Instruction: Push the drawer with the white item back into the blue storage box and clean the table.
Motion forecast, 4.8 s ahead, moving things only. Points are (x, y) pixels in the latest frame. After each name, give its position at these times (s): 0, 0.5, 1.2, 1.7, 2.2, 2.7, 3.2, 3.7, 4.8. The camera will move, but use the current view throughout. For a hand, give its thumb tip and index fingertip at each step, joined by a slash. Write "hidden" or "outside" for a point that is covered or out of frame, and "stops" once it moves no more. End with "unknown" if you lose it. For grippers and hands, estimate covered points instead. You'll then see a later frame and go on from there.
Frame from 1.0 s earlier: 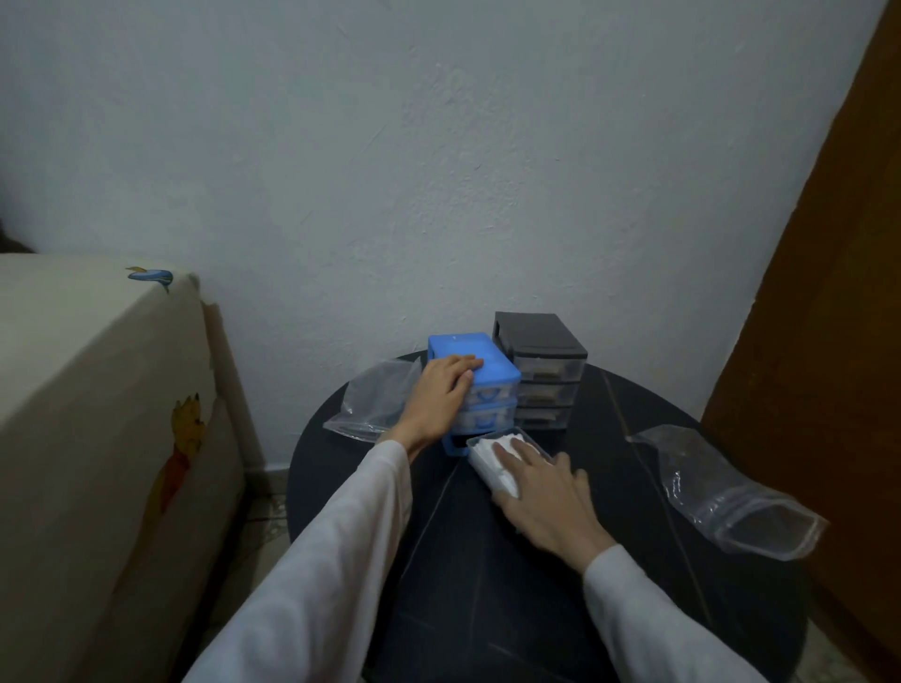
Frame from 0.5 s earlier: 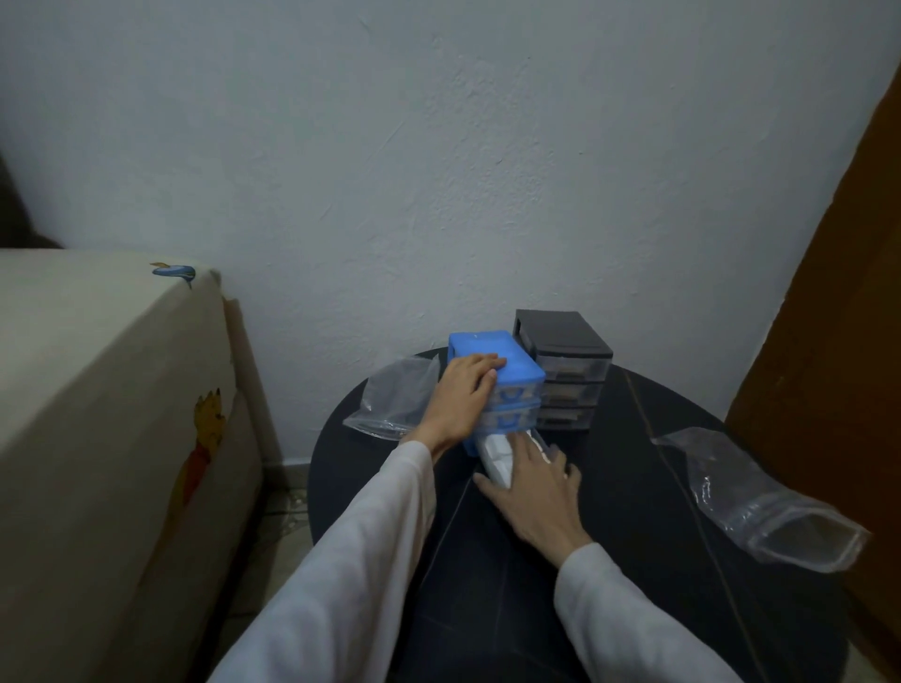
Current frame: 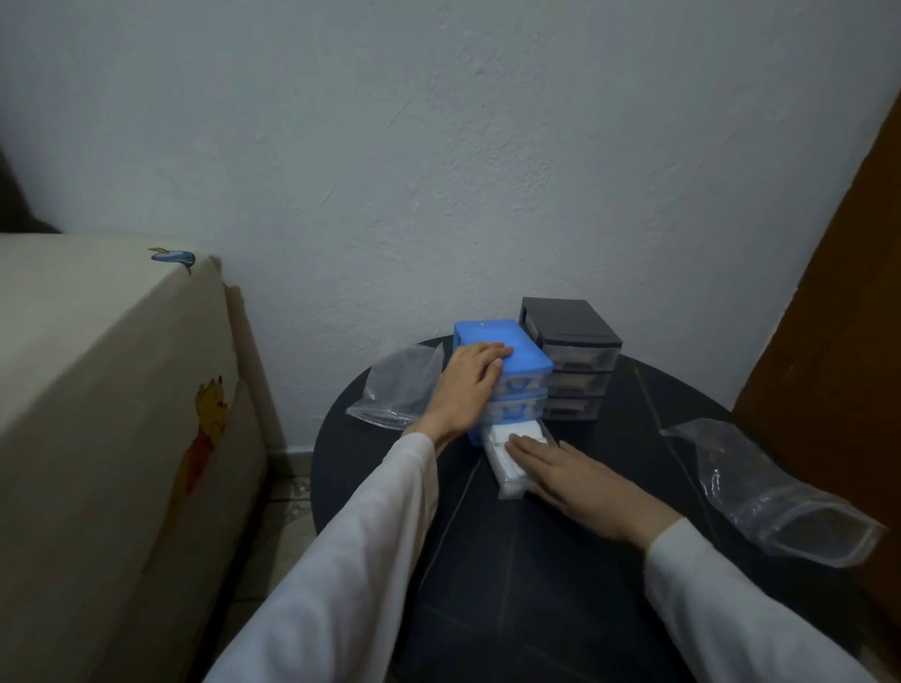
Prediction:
small clear drawer with white item: (517, 458) (505, 447) (502, 433) (513, 433) (503, 421) (495, 410) stops
clear plastic bag: (397, 387) (397, 387) (397, 387) (397, 387) (397, 387) (412, 380) (391, 397) (439, 341) (753, 472)
long clear plastic bag: (771, 496) (771, 496) (771, 496) (771, 496) (771, 496) (771, 496) (771, 496) (771, 496) (746, 467)
left hand: (498, 358)/(506, 345) (497, 358)/(507, 346) (498, 359)/(507, 349) (489, 363)/(467, 336) (488, 417)/(487, 367) (408, 376)/(413, 356) (383, 418)/(364, 385) (387, 332)/(360, 276) (716, 448)/(698, 432)
right hand: (520, 477)/(501, 430) (516, 459)/(496, 431) (509, 442)/(517, 429) (537, 426)/(539, 382) (514, 417)/(521, 373) (495, 435)/(488, 423) (414, 422)/(421, 409) (511, 378)/(503, 333) (807, 481)/(799, 477)

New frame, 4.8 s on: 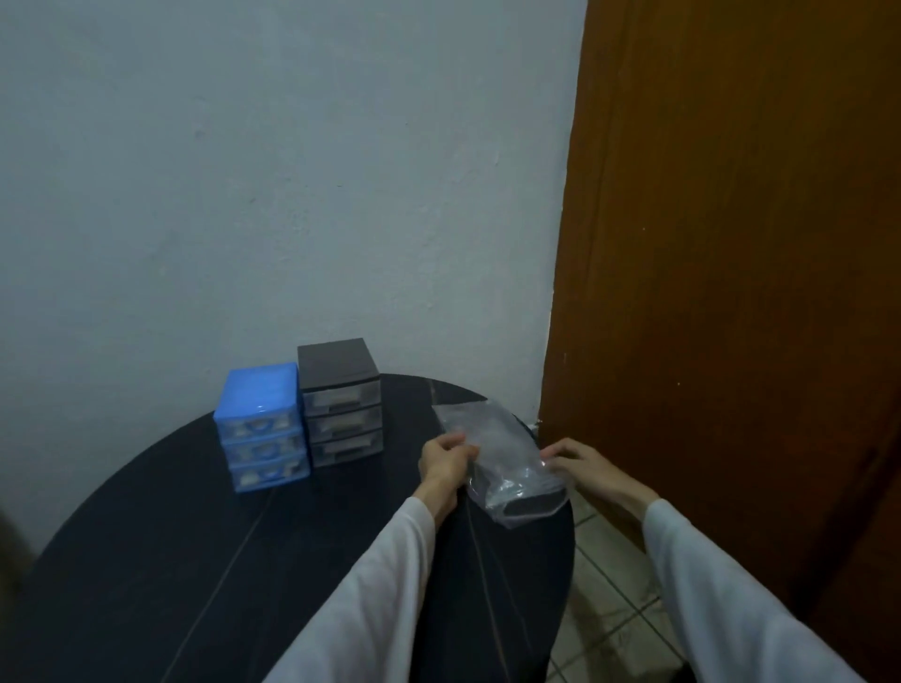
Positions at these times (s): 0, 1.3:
clear plastic bag: (504, 462) (799, 459)
long clear plastic bag: (498, 459) (804, 471)
left hand: (476, 449)/(466, 437) (587, 503)/(580, 467)
right hand: (537, 458)/(535, 455) (829, 478)/(815, 427)

